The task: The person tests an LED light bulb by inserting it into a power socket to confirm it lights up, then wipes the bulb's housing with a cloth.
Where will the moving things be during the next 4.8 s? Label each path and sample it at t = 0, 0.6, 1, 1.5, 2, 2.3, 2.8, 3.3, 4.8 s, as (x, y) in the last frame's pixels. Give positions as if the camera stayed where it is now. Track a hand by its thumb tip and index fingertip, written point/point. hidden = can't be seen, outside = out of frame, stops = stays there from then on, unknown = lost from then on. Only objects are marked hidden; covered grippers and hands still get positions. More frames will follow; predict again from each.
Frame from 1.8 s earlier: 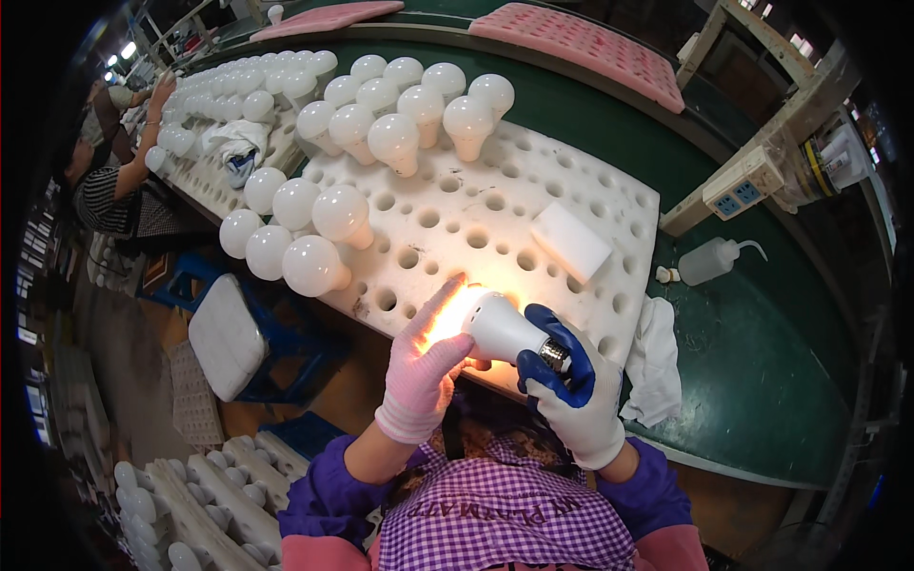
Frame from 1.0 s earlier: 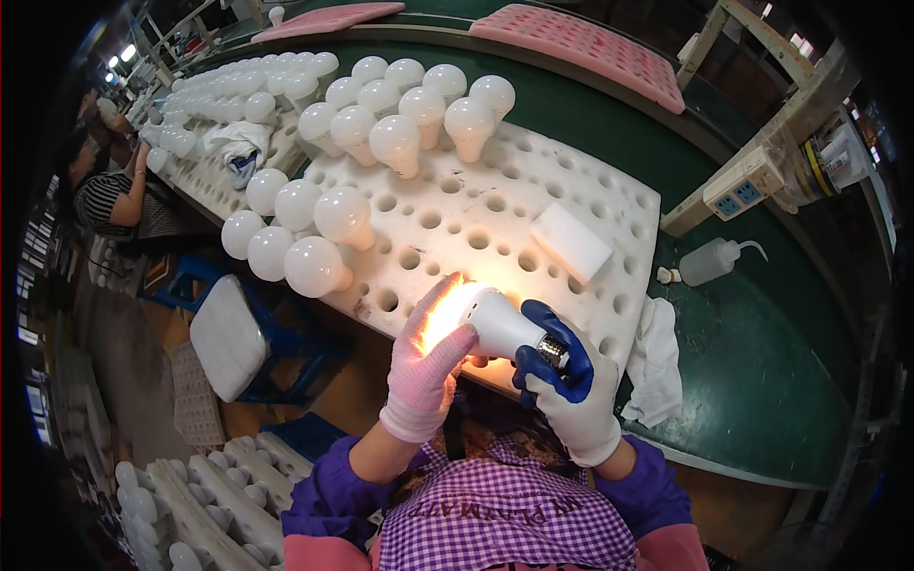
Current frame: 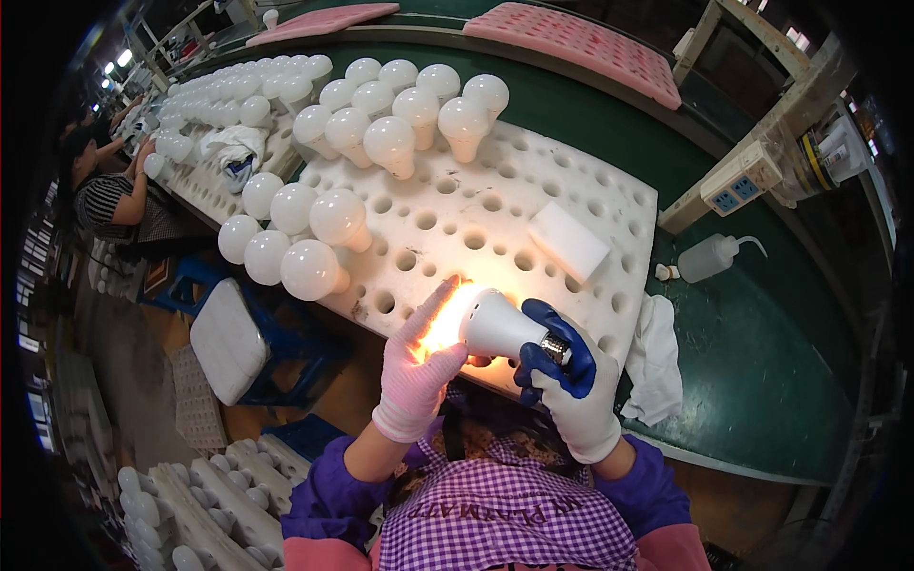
white LED bulb: (493, 325) (491, 330) (487, 325) (492, 325) (497, 322) (508, 313) (497, 323) (481, 342) (496, 340)
left hand: (466, 344)/(458, 279) (466, 349)/(457, 279) (465, 335)/(456, 276) (468, 348)/(455, 277) (473, 349)/(461, 277) (490, 330)/(480, 270) (464, 347)/(476, 278) (473, 387)/(462, 300) (491, 388)/(466, 304)
right hand: (523, 357)/(534, 309) (513, 368)/(531, 320) (508, 367)/(528, 316) (521, 359)/(529, 315) (531, 349)/(532, 303) (550, 330)/(548, 296) (545, 353)/(547, 307) (531, 354)/(528, 299) (522, 333)/(524, 307)

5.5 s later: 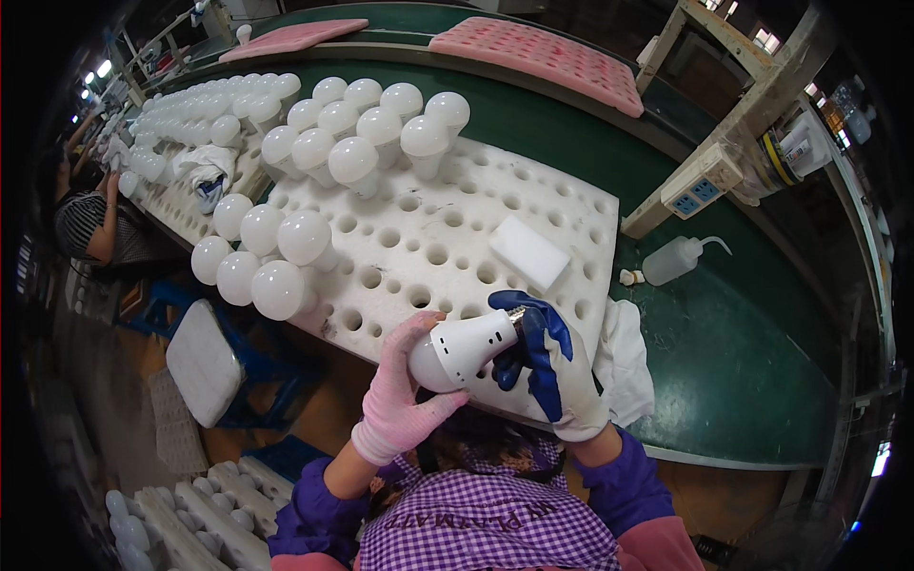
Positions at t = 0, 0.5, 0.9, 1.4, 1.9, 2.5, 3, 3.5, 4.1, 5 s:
white LED bulb: (460, 351) (463, 356) (465, 358) (463, 354) (458, 336) (446, 339) (446, 342) (452, 339) (453, 321) (462, 307)
white sponge block: (530, 253) (530, 253) (530, 253) (530, 253) (520, 242) (477, 330) (486, 338) (500, 306) (539, 329) hidden
left hand: (465, 403)/(429, 319) (465, 408)/(437, 323) (466, 409)/(437, 320) (461, 402)/(429, 317) (451, 376)/(427, 308) (445, 378)/(426, 306) (445, 382)/(430, 307) (447, 377)/(430, 304) (455, 358)/(429, 294) (452, 349)/(445, 273)
right hand: (528, 313)/(497, 308) (518, 335)/(501, 310) (518, 342)/(502, 320) (508, 349)/(504, 325) (513, 282)/(518, 235) (483, 378)/(466, 348) (493, 384)/(469, 351) (497, 332)/(478, 303) (531, 369)/(518, 330) (505, 304)/(478, 268)

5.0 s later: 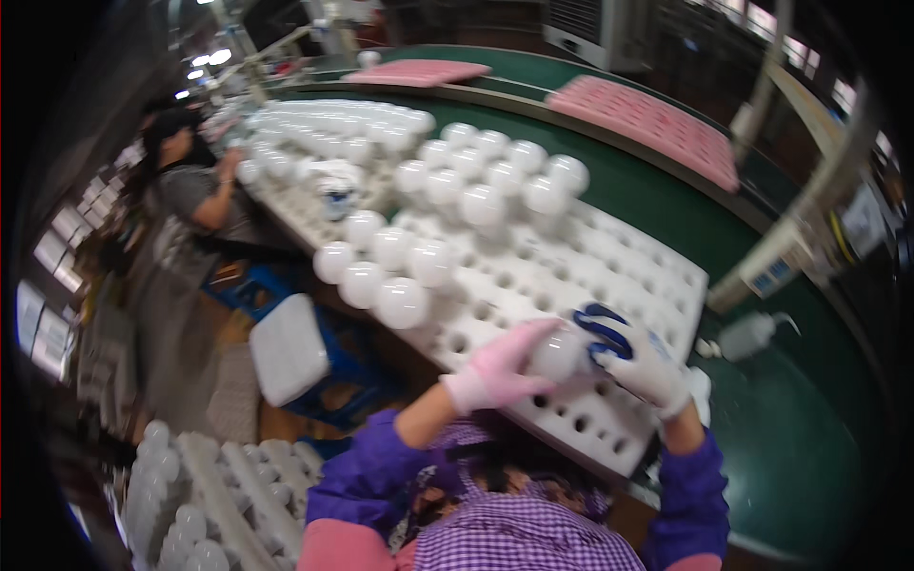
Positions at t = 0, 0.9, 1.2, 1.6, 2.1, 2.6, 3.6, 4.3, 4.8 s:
white LED bulb: (564, 354) (550, 369) (552, 370) (553, 377) (555, 379) (556, 367) (556, 363) (617, 398) (659, 454)
white sponge block: hidden (589, 374) (594, 353) (629, 348) hidden hidden (635, 310) (641, 318) (641, 318)
white cloth: (697, 393) (697, 393) (697, 393) (697, 393) (697, 393) (697, 393) (697, 393) (691, 445) (724, 438)
left hand: (547, 389)/(556, 322) (544, 403)/(552, 341) (547, 404)/(549, 342) (537, 413)/(538, 347) (550, 414)/(536, 356) (555, 391)/(531, 349) (521, 353)/(556, 366) (584, 376)/(612, 399) (650, 442)/(651, 442)
right hand: (602, 358)/(586, 323) (585, 409)/(574, 379) (593, 387)/(579, 354) (624, 371)/(621, 337) (591, 413)/(595, 370) (618, 390)/(631, 349) (622, 334)/(631, 298) (705, 469)/(712, 459) (717, 421)/(719, 387)

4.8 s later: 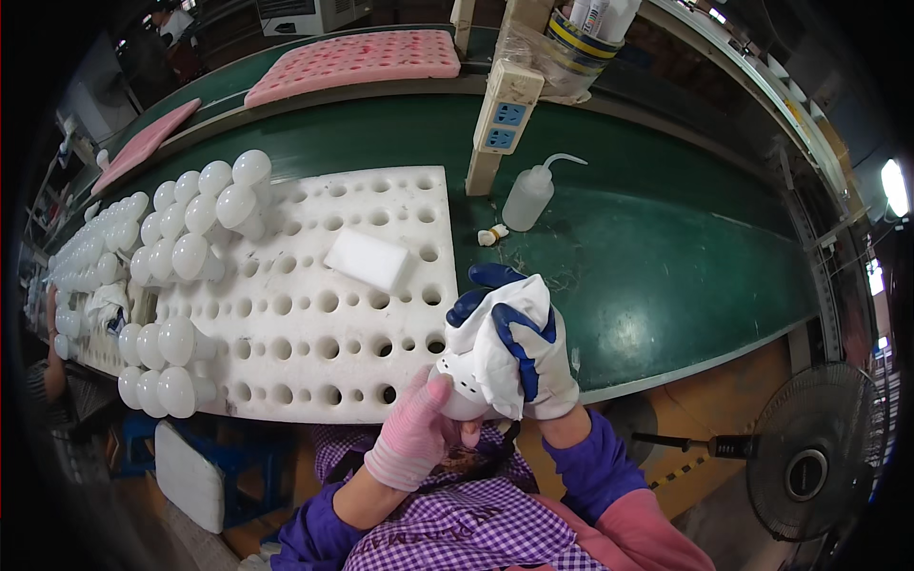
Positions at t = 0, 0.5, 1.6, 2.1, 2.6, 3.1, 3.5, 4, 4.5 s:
white LED bulb: (464, 383) (473, 369) (471, 344) (463, 330) (462, 335) (445, 314) (436, 332) (439, 335) (436, 353)
white cloth: (500, 340) (508, 335) (493, 369) (467, 371) (489, 359) (466, 355) (476, 360) (474, 366) (502, 332)
left hand: (439, 380)/(463, 366) (425, 350)/(488, 371) (414, 340)/(474, 347) (470, 382)/(411, 328) (407, 338)/(471, 333) (426, 354)/(428, 326) (390, 353)/(437, 335) (389, 340)/(446, 330) (384, 339)/(450, 345)
right hand: (498, 314)/(483, 275) (521, 298)/(515, 256) (492, 364)/(467, 299) (467, 364)/(463, 293) (491, 361)/(452, 295) (434, 362)/(455, 290) (453, 381)/(447, 299) (447, 388)/(447, 300) (511, 303)/(487, 281)

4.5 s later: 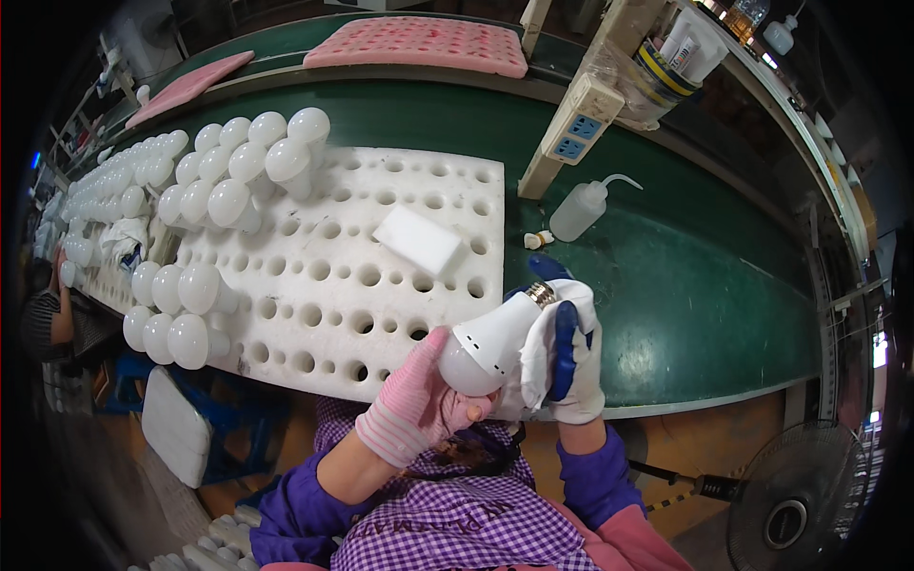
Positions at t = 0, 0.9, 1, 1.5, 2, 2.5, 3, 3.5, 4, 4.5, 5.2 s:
white LED bulb: (488, 345) (453, 364) (451, 363) (440, 366) (421, 376) (429, 336) (328, 313) (211, 142) stops
white LED bulb: (290, 164) (290, 164) (290, 164) (290, 164) (290, 164) (290, 164) (290, 164) (290, 164) (322, 269) (334, 335) (326, 357)
white cloth: (551, 335) (551, 361) (550, 361) (547, 361) (535, 376) (553, 336) (551, 317) stops
left hand: (431, 322)/(492, 340) (448, 359)/(466, 317) (451, 361)/(467, 315) (458, 379)/(465, 318) (434, 340)/(459, 315) (464, 375)/(430, 308) (437, 367)/(390, 287) (321, 210)/(276, 174) (331, 286)/(283, 246) (353, 376)/(310, 300) (289, 374)/(340, 340)
right hand: (562, 309)/(539, 285) (531, 344)/(540, 315) (529, 343)/(538, 315) (530, 339)/(541, 315) (526, 353)/(542, 325) (550, 318)/(569, 281) (484, 270)/(472, 254) (426, 181)/(424, 154) (380, 268)/(367, 254) (375, 307)/(366, 302) (348, 379)/(339, 319)

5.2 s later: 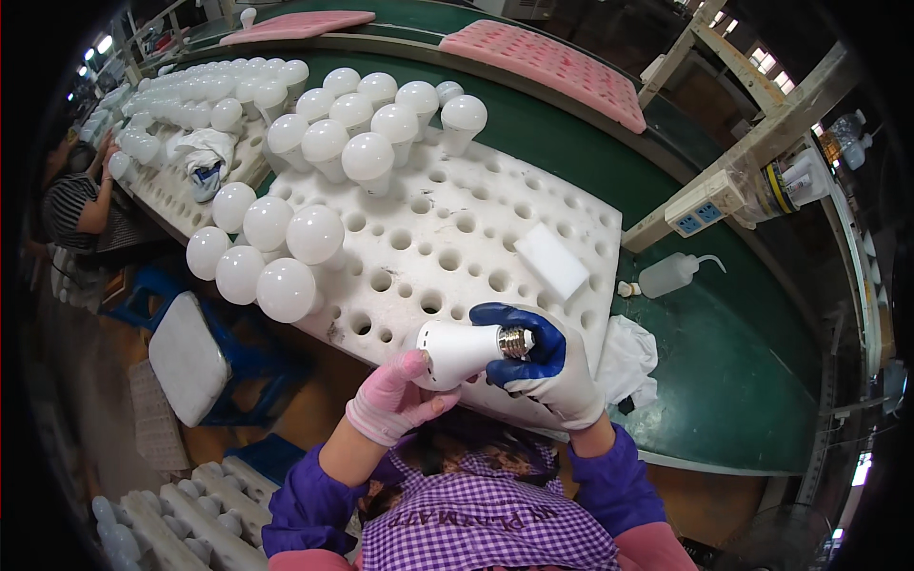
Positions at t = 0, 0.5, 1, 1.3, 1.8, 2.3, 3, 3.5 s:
white LED bulb: (460, 351) (466, 347) (464, 350) (462, 352) (459, 337) (560, 156) stops
white LED bulb: (288, 290) (288, 290) (288, 290) (288, 290) (288, 290) (288, 290) (390, 352) (403, 350)
left hand: (416, 358)/(460, 335) (475, 399)/(438, 312) (477, 395)/(438, 314) (464, 402)/(452, 322) (451, 367)/(445, 310) (306, 308)/(255, 265) (412, 397)/(358, 319) (424, 389)/(377, 322)
right hand: (485, 379)/(484, 318) (481, 370)/(493, 307) (511, 332)/(493, 315) (506, 347)/(493, 312) (508, 311)/(494, 292) (556, 192)/(552, 163) (438, 328)/(417, 324) (420, 354)/(449, 290)

